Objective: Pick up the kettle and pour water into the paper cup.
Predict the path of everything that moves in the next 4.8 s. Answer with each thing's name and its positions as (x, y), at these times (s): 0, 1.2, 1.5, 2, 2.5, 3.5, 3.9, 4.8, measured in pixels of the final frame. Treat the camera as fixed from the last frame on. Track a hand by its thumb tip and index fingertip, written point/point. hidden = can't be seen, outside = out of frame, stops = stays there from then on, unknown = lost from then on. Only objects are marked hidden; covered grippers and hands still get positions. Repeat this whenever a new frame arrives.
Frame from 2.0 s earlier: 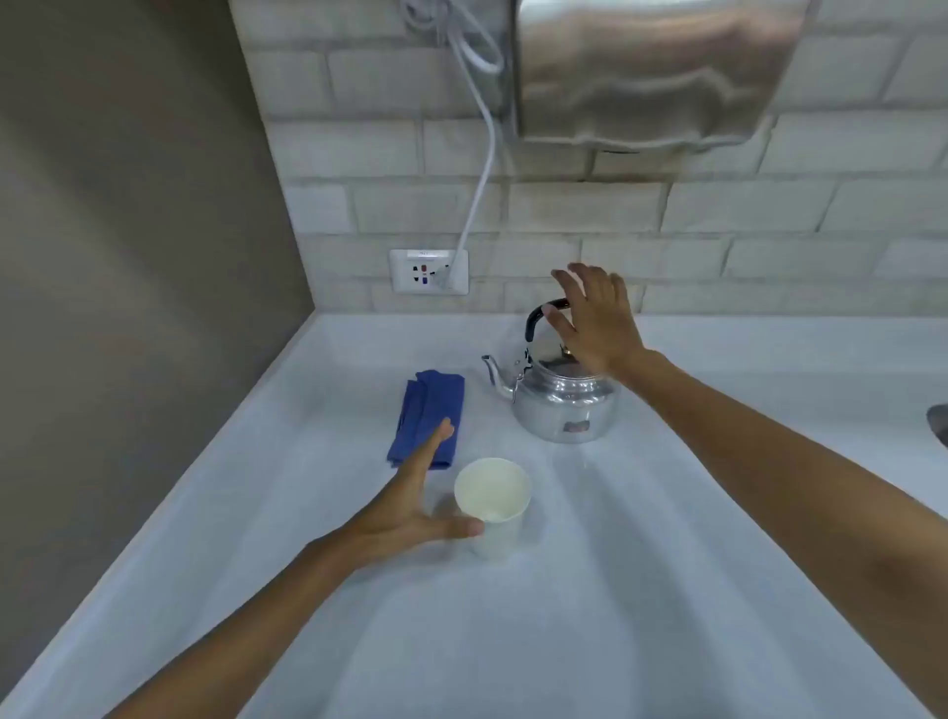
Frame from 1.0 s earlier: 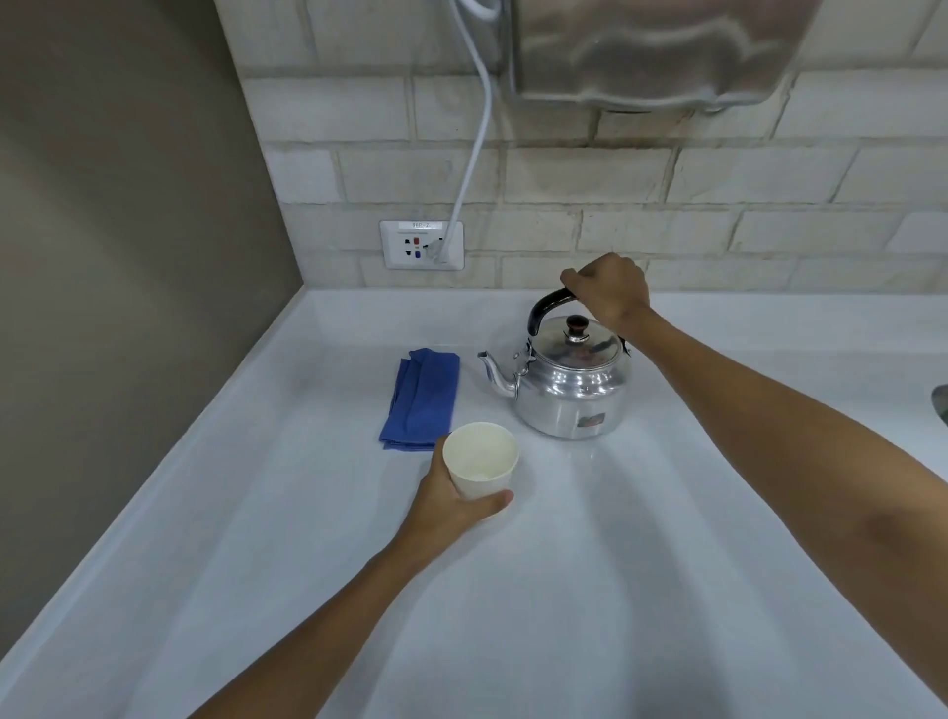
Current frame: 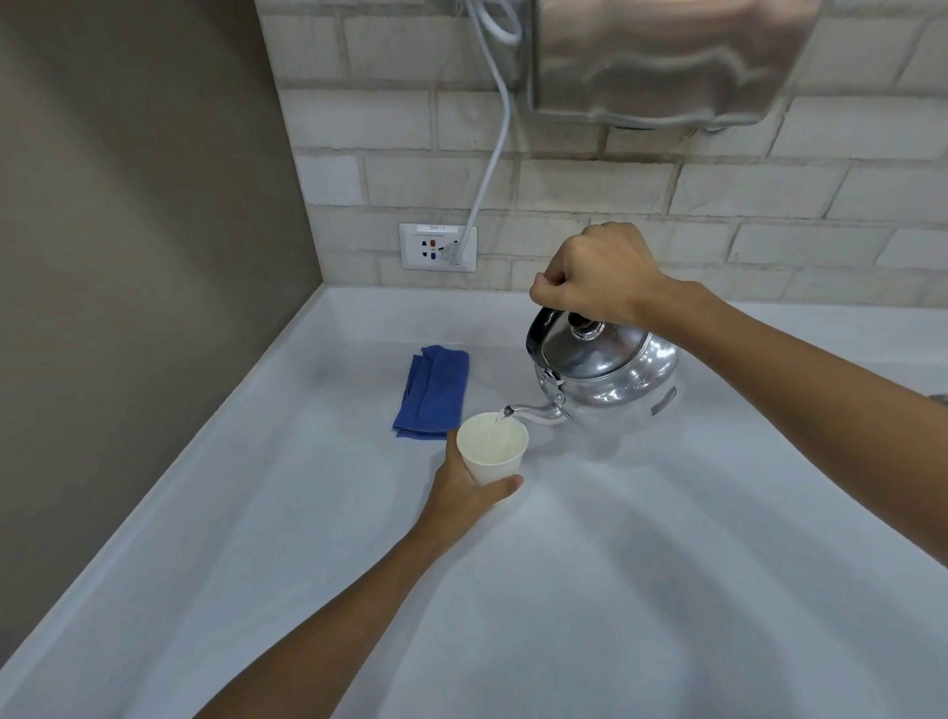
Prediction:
silver kettle with black handle: (609, 371) (621, 360) (621, 356) (623, 353) (624, 350) (625, 359) (609, 386) (566, 373)
right hand: (549, 276)/(592, 279) (547, 270)/(587, 270) (548, 264)/(590, 265) (549, 261)/(589, 264) (546, 256)/(590, 261) (558, 262)/(601, 268) (565, 273)/(609, 283) (562, 262)/(571, 303)

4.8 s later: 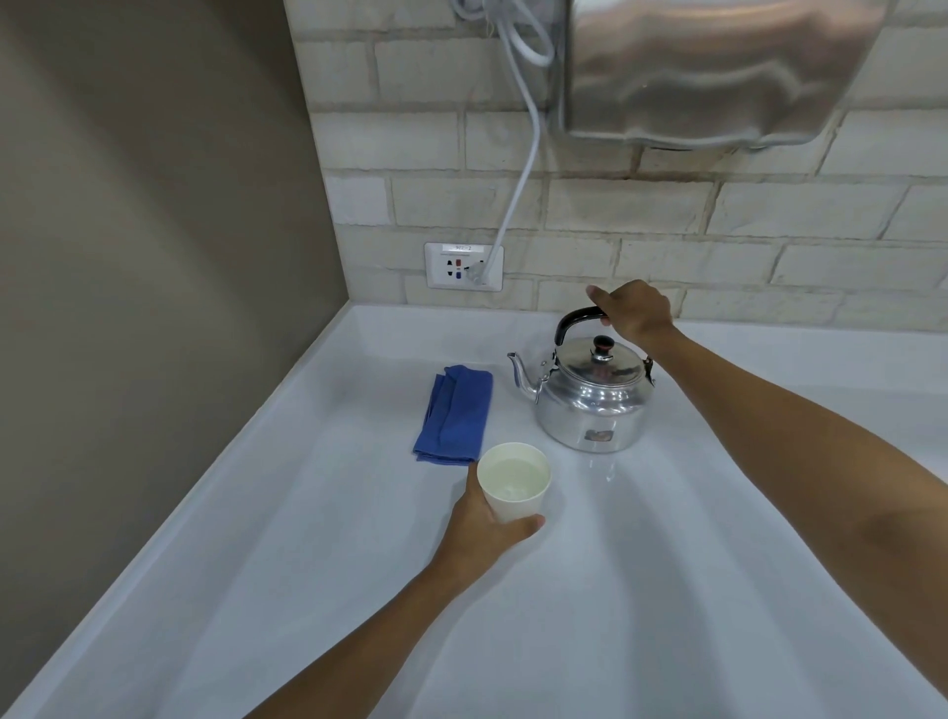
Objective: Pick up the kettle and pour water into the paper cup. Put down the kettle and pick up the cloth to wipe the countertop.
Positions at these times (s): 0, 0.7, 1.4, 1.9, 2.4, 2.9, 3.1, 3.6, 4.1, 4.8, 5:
folded blue cloth: (455, 415) (455, 415) (460, 417) (482, 442) (414, 474) (361, 549) (427, 632) (485, 674) (451, 659) (543, 673) (553, 704)
left hand: (543, 518)/(495, 458) (434, 460)/(435, 415) (472, 410)/(467, 383) (494, 439)/(494, 407) (433, 459)/(421, 425) (377, 527)/(370, 485) (446, 612)/(447, 556) (517, 658)/(508, 622) (481, 664)/(467, 626) (423, 529)/(406, 486) (421, 532)/(405, 488)
right hand: (592, 285)/(601, 327) (620, 444)/(654, 426) (594, 483)/(635, 462) (594, 483)/(637, 461) (594, 488)/(636, 466) (594, 486)/(635, 463) (597, 486)/(637, 462) (595, 486)/(635, 462) (594, 486)/(634, 461) (496, 613)/(554, 551) (539, 672)/(549, 619)

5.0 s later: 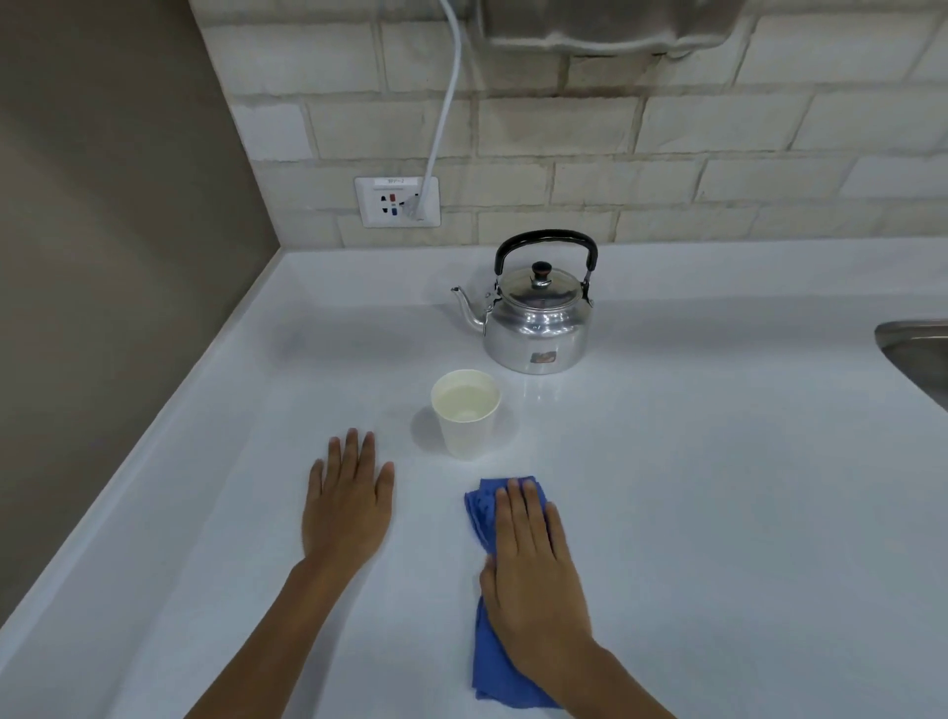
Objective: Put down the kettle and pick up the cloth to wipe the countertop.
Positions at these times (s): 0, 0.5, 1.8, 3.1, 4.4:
folded blue cloth: (514, 589) (542, 515) (617, 431) (479, 577) (360, 397)
left hand: (381, 465)/(361, 428) (382, 466)/(360, 427) (382, 464)/(360, 424) (499, 555)/(485, 512) (377, 376)/(375, 360)
right hand: (500, 564)/(507, 522) (533, 492)/(528, 439) (616, 410)/(603, 396) (567, 431)/(576, 397) (557, 434)/(569, 398)

